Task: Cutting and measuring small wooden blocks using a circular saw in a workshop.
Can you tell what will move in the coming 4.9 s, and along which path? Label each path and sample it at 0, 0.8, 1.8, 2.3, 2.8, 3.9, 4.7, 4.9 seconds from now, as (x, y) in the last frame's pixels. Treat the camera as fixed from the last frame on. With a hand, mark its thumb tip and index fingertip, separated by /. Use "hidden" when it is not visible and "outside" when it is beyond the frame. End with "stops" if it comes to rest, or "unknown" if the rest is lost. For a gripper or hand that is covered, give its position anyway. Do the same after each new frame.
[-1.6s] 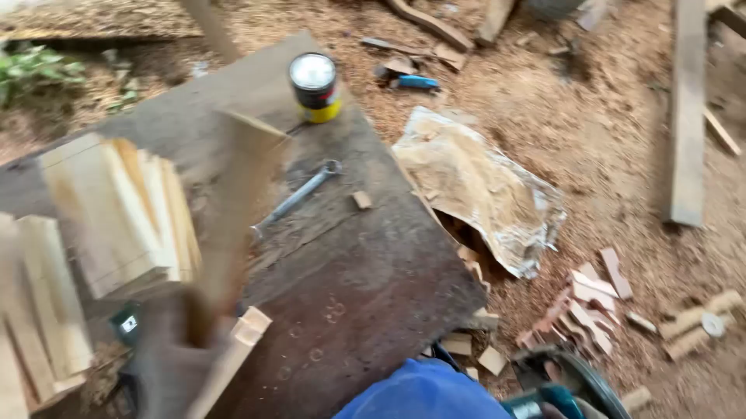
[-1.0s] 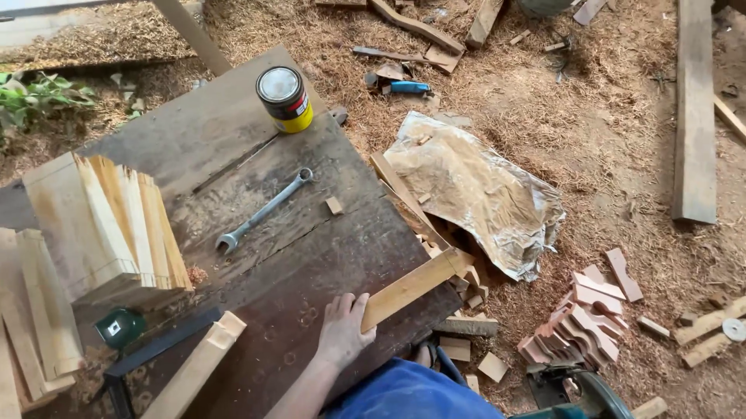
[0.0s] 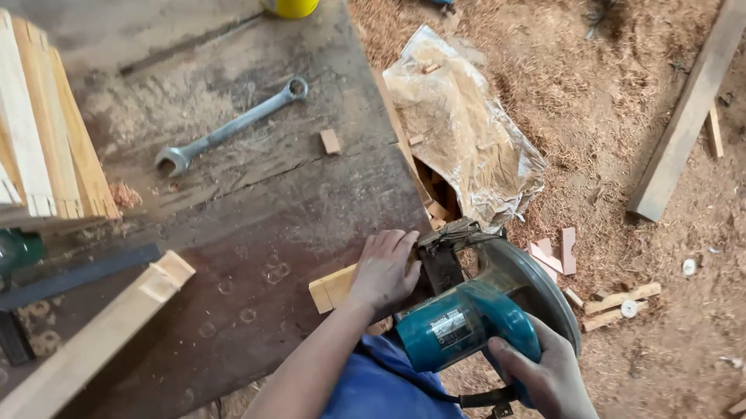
teal circular saw: (490, 312) (480, 296) (479, 293) (479, 293) (479, 293) stops
left hand: (417, 265)/(414, 232) (407, 258)/(398, 225) (405, 253)/(396, 223) (404, 253)/(396, 222) (403, 253)/(397, 223) (403, 251)/(395, 222) stops

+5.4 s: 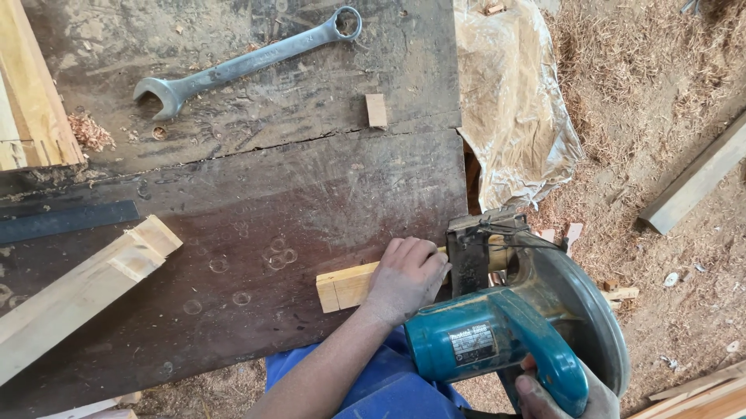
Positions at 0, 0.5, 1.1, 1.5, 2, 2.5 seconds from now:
teal circular saw: (520, 321) (520, 319) (518, 316) (519, 313) (520, 311) (519, 305)
right hand: (520, 375)/(535, 365) (522, 375)/(537, 362) (520, 375)/(535, 359) (522, 373)/(536, 358) (523, 371)/(537, 354) (524, 361)/(538, 347)

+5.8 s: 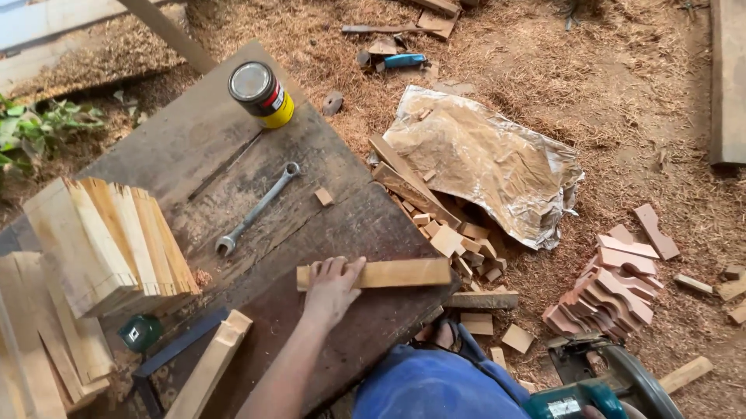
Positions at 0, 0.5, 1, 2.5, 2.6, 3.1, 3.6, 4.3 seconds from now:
short yellowish wooden block: (375, 275) (392, 259) (377, 256) (365, 263) stops
teal circular saw: hidden (562, 333) (447, 261) (481, 265) (481, 264) (480, 264) stops
left hand: (358, 294)/(361, 256) (387, 288)/(375, 256) (390, 260)/(371, 231) (388, 249)/(375, 232) stops

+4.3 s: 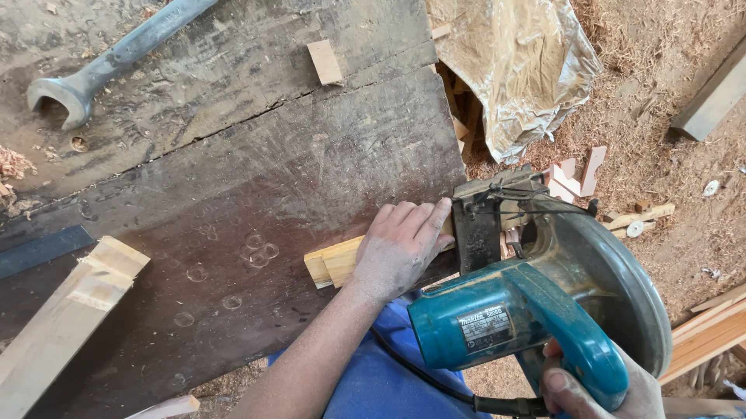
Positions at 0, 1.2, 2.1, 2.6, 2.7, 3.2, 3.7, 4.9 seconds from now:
teal circular saw: (540, 298) (538, 294) (535, 287) (534, 286) (534, 286) (533, 284) (535, 283) (535, 270)
left hand: (448, 244)/(447, 199) (445, 243)/(443, 195) (444, 243)/(440, 192) (409, 233)/(424, 196) (407, 234)/(422, 196) (400, 234)/(418, 196) (394, 231)/(408, 195) (426, 247)/(410, 197)
right hand: (552, 373)/(563, 349) (547, 368)/(560, 345) (549, 354)/(561, 338) (547, 352)/(560, 335) (547, 352)/(560, 335) (547, 352)/(559, 333) (546, 355)/(558, 333) (546, 347)/(559, 319)

